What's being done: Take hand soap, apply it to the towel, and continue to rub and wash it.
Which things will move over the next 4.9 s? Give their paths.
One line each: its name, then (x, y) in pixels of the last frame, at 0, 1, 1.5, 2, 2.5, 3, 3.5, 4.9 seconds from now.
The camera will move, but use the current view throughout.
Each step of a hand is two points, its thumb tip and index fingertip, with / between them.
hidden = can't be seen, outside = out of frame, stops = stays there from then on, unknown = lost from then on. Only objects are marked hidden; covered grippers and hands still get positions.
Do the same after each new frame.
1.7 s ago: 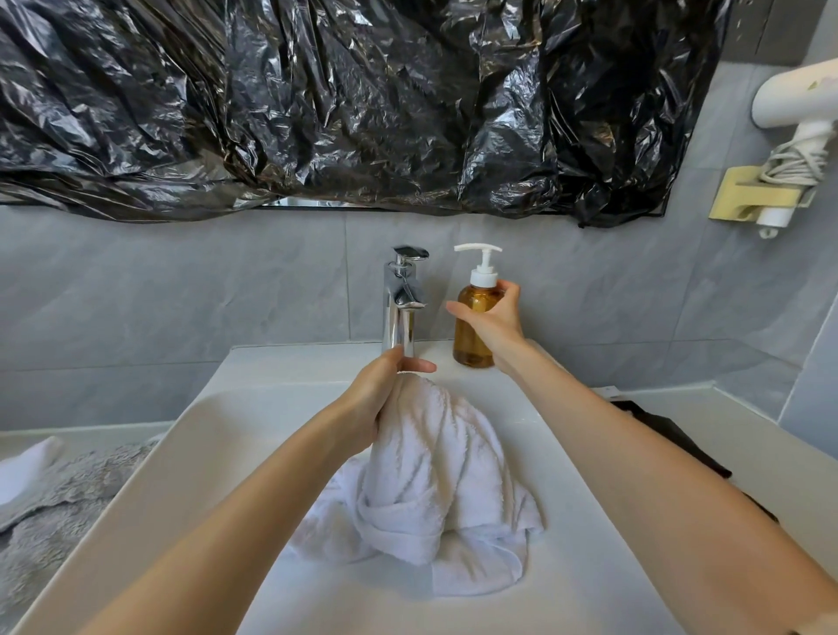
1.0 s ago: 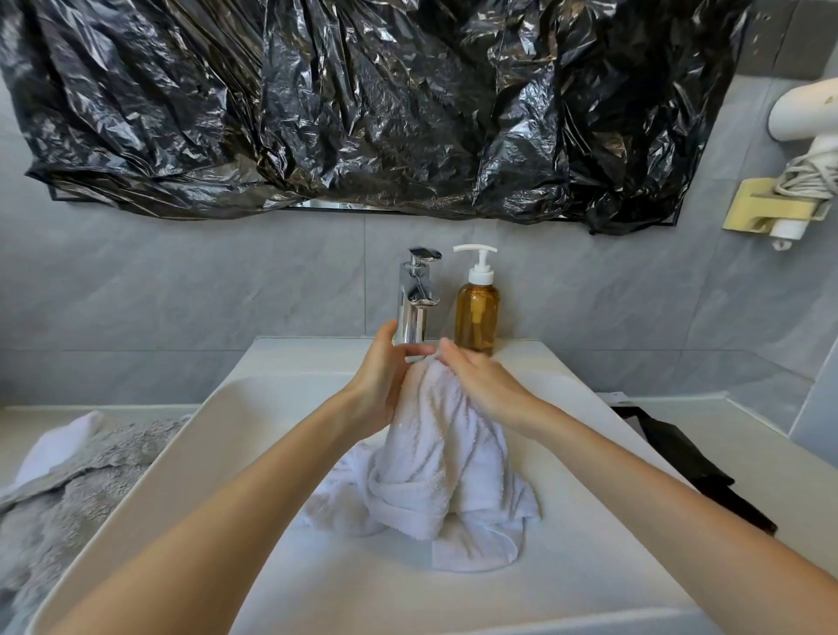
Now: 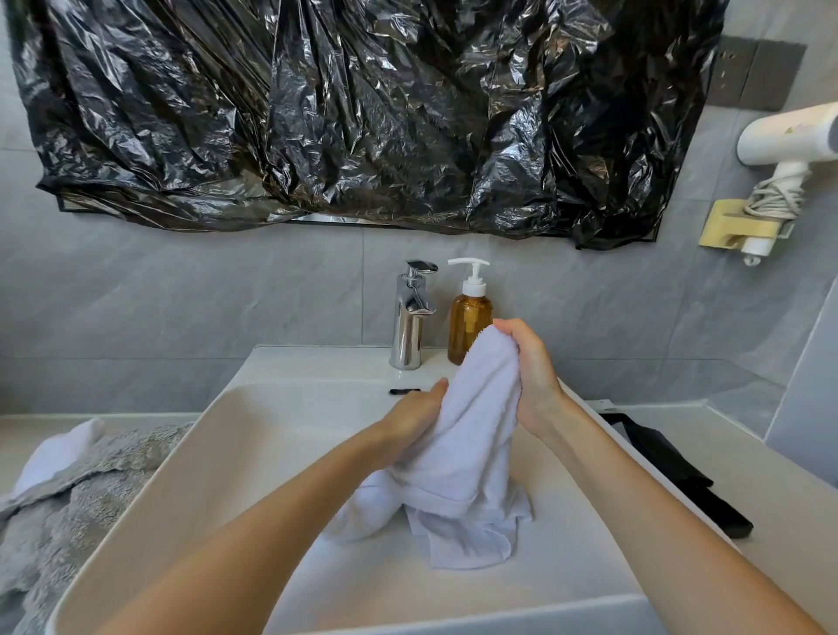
white towel: (458, 452) (437, 479) (415, 483) (431, 452) (437, 468) (422, 486) (411, 490) (438, 462)
left hand: (441, 376)/(452, 408) (422, 371)/(439, 385) (386, 373)/(400, 387) (388, 343)/(391, 362) (422, 359)/(432, 370) (414, 383)/(417, 386) (404, 378)/(397, 383) (425, 334)/(439, 357)
right hand: (486, 323)/(476, 344) (440, 359)/(434, 384) (417, 373)/(414, 401) (446, 322)/(448, 341) (469, 350)/(457, 368) (441, 338)/(424, 381) (422, 344)/(415, 391) (461, 324)/(460, 361)

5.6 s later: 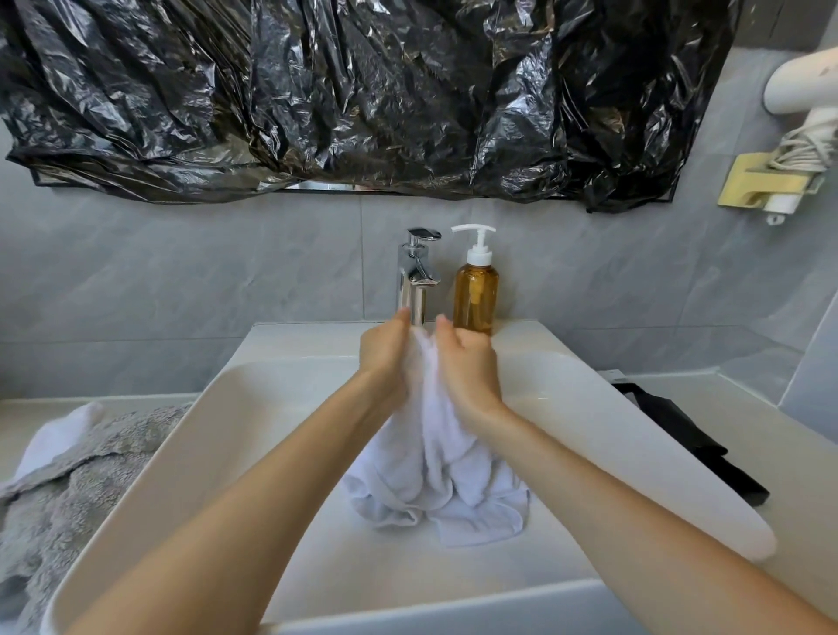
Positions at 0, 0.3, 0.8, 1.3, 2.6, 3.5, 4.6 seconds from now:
white towel: (432, 445) (447, 454) (443, 455) (438, 455) (450, 455) (425, 458) (430, 429)
left hand: (408, 314)/(419, 334) (434, 346)/(444, 353) (434, 337)/(449, 351) (430, 336)/(442, 345) (426, 332)/(440, 346) (406, 333)/(417, 341) (408, 289)/(414, 313)
right hand: (445, 314)/(447, 357) (457, 301)/(452, 346) (461, 313)/(453, 359) (451, 313)/(443, 357) (448, 311)/(434, 350) (437, 319)/(430, 369) (442, 320)/(422, 348)

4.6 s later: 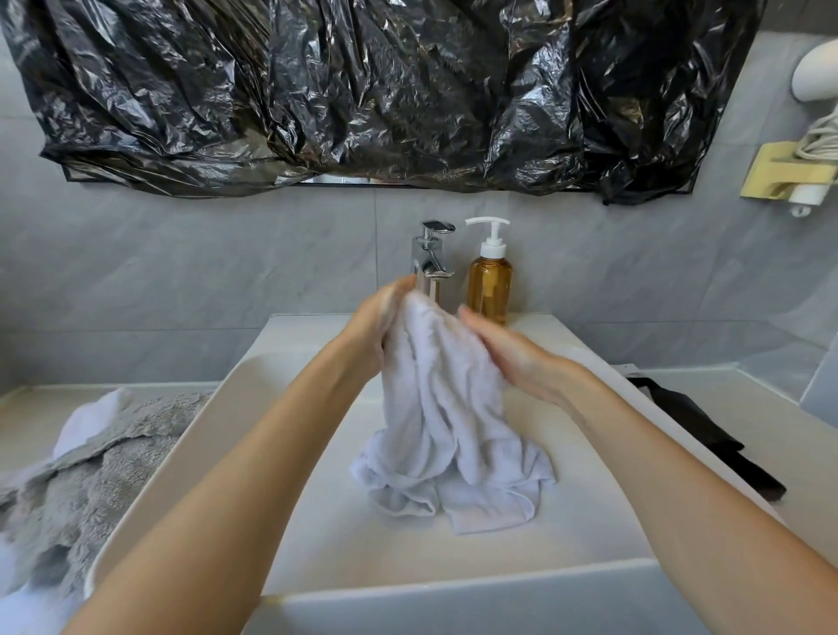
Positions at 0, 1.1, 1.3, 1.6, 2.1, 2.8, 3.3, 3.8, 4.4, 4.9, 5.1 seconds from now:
white towel: (443, 419) (453, 444) (454, 442) (459, 438) (447, 447) (454, 453) (463, 453) (455, 452) (463, 401) (454, 385) (451, 397)
left hand: (421, 281)/(427, 305) (413, 325)/(435, 343) (429, 319)/(445, 337) (443, 324)/(459, 339) (425, 295)/(446, 332) (425, 290)/(436, 332) (445, 294)/(451, 335) (425, 290)/(436, 334) (447, 276)/(432, 305) (376, 240)/(373, 282) (393, 256)/(400, 290)
right hand: (455, 312)/(435, 339) (449, 319)/(442, 346) (467, 318)/(455, 345) (476, 310)/(464, 335) (450, 303)/(446, 351) (469, 301)/(469, 342) (479, 302)/(473, 338) (464, 297)/(463, 338) (489, 259)/(478, 283) (484, 268)/(489, 304) (458, 263)/(470, 304)

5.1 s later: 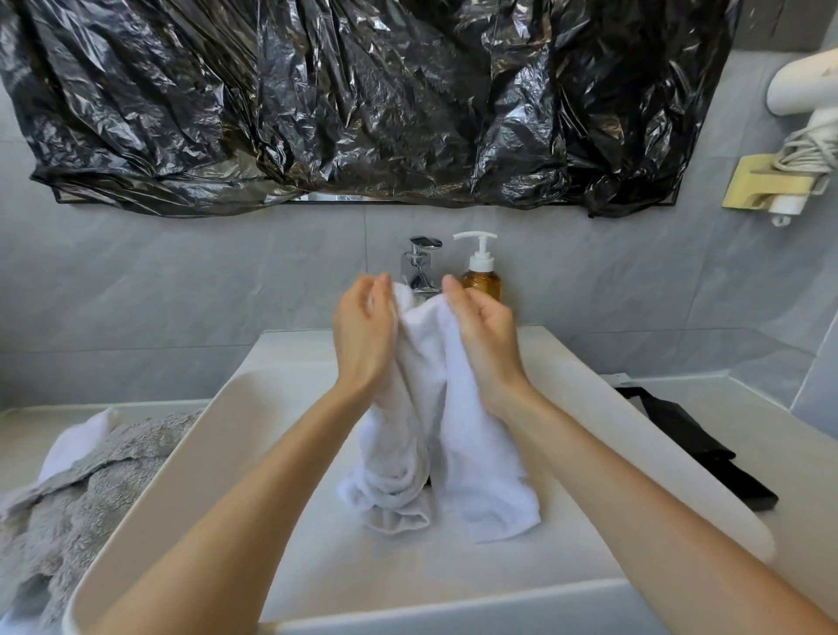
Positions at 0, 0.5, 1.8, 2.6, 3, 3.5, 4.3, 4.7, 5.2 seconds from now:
white towel: (439, 412) (444, 461) (441, 455) (442, 457) (463, 402) (432, 399) (449, 449) stops
left hand: (380, 273)/(387, 307) (410, 312)/(422, 346) (411, 287)/(434, 328) (409, 294)/(432, 335) (463, 301)/(442, 341) (408, 260)/(405, 280) (436, 337)/(446, 357) (424, 315)/(436, 353) (442, 279)/(444, 347)
right hand: (443, 280)/(456, 320) (442, 314)/(442, 357) (454, 313)/(459, 371) (452, 305)/(450, 355) (517, 259)/(514, 298) (454, 284)/(432, 351) (464, 296)/(469, 342) (454, 306)/(451, 344) (468, 281)/(459, 336)

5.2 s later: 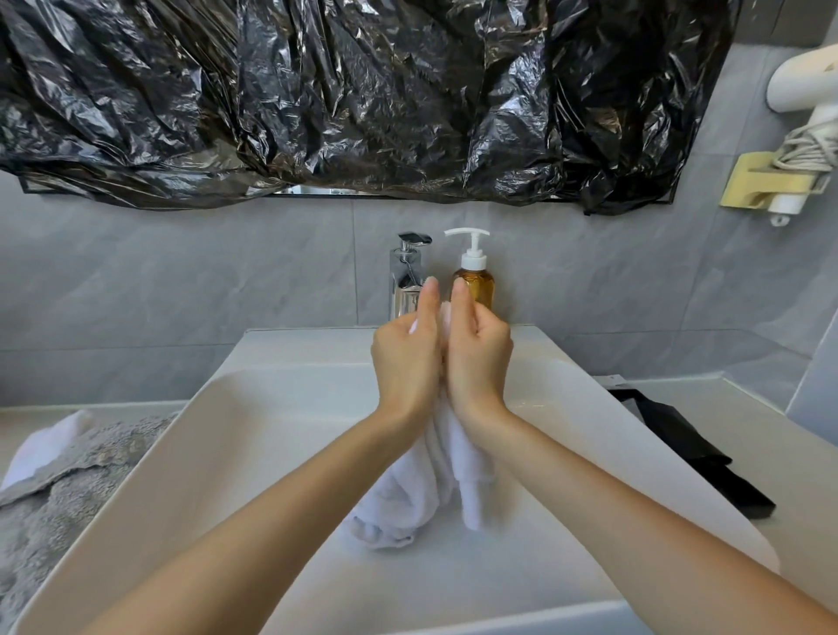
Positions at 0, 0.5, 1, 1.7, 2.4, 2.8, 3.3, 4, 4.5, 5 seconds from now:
white towel: (432, 458) (418, 468) (439, 414) (413, 410) (420, 455) (442, 435) (468, 395) (405, 428) (486, 411) (430, 436)
left hand: (430, 277)/(432, 349) (409, 280)/(414, 342) (442, 315)/(414, 361) (359, 250)/(334, 296) (410, 290)/(416, 338) (442, 267)/(453, 332) (474, 368)/(460, 381) (396, 249)/(409, 298) (453, 323)/(470, 368) (394, 276)/(406, 317)
right hand: (458, 280)/(448, 338) (440, 307)/(433, 359) (489, 251)/(501, 291) (448, 310)/(459, 362) (446, 298)/(437, 349) (482, 278)/(458, 322) (517, 241)/(517, 267) (432, 274)/(416, 337) (541, 223)/(521, 263) (432, 286)/(455, 327)

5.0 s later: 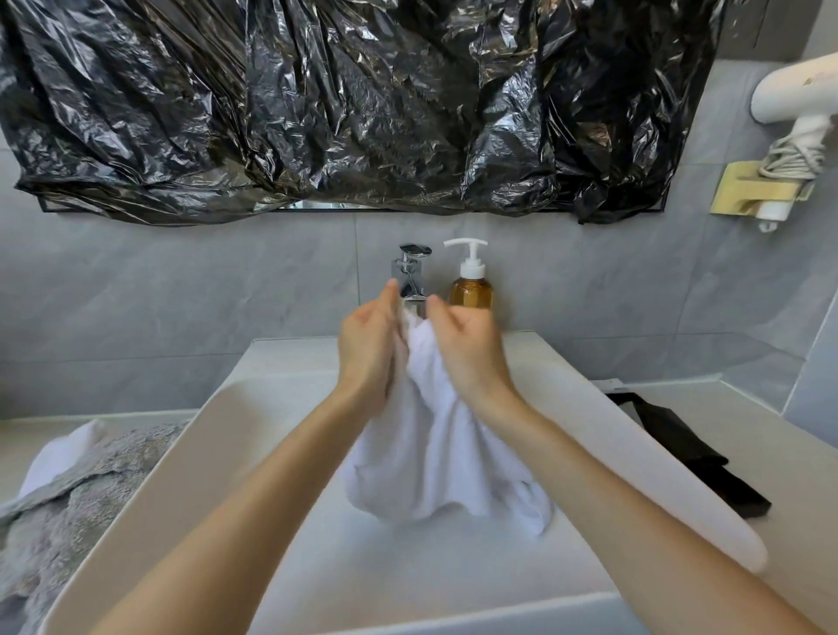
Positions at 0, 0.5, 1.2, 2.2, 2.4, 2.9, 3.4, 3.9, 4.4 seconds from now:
white towel: (432, 439) (429, 473) (422, 470) (435, 441) (433, 431) (452, 401) (458, 476) (453, 471) (456, 460)
left hand: (396, 286)/(408, 325) (402, 323)/(416, 360) (395, 315)/(409, 356) (429, 293)/(455, 340) (426, 317)/(440, 334) (396, 303)/(401, 332) (420, 335)/(429, 368) (426, 315)/(433, 364) (428, 306)/(433, 349)
right hand: (432, 296)/(454, 333) (435, 318)/(426, 360) (429, 320)/(420, 367) (438, 298)/(419, 338) (425, 284)/(444, 333) (497, 244)/(500, 293) (450, 320)/(446, 355) (453, 318)/(441, 349) (467, 317)/(458, 346)

